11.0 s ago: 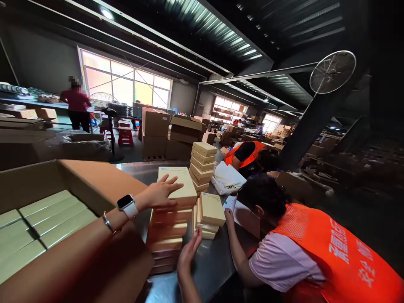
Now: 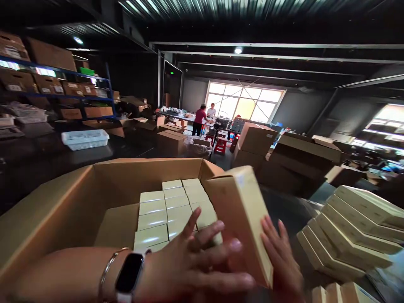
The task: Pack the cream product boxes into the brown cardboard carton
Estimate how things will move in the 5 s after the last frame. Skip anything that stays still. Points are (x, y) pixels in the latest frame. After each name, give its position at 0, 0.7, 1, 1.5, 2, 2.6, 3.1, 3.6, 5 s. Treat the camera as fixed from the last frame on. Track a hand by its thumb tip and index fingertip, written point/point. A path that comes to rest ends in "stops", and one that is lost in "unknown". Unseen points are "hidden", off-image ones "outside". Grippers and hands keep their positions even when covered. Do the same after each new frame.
cream product box: (241, 223) (147, 172) (153, 181) (153, 186) (154, 187) (154, 187) hidden hidden hidden
tall stack of cream boxes: (350, 236) (350, 236) (350, 236) (350, 236) (350, 236) (350, 236) (350, 236) (350, 236) (379, 221)
left hand: (206, 254)/(238, 262) (140, 176)/(138, 163) (143, 185)/(146, 174) (153, 191)/(148, 185) (161, 203)/(161, 195) (143, 264)/(162, 248) unknown
right hand: (243, 243)/(237, 227) (205, 234)/(204, 223) (205, 234)/(205, 223) (205, 235)/(205, 225) (205, 235)/(204, 225) (204, 234)/(204, 224) (200, 234)/(200, 223) outside/(250, 292) (320, 267)/(325, 259)

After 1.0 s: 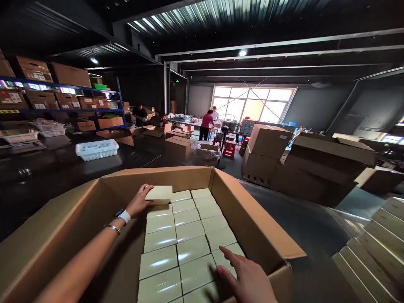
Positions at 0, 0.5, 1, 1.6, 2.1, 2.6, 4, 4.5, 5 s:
tall stack of cream boxes: (376, 252) (376, 252) (376, 252) (376, 252) (376, 252) (376, 252) outside outside (357, 271)
left hand: (150, 198)/(152, 186) (160, 203)/(156, 197) (169, 218)/(169, 208) (149, 296)/(170, 276) unknown
right hand: (220, 263)/(219, 247) (221, 264)/(219, 249) (221, 265)/(219, 249) (219, 263)/(218, 248) (214, 263)/(214, 247) outside outside/(381, 297) outside/(345, 289) outside/(318, 302)

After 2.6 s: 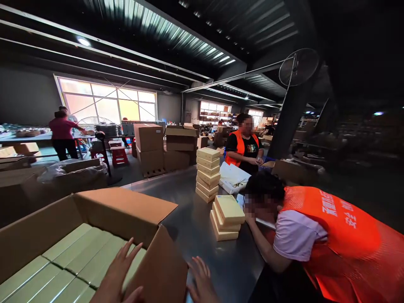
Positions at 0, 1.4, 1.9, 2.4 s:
tall stack of cream boxes: (208, 174) (209, 171) (210, 177) (196, 190)
right hand: (191, 289)/(185, 266) (208, 199)/(208, 192) (200, 211)/(200, 201) (195, 235)/(194, 220)

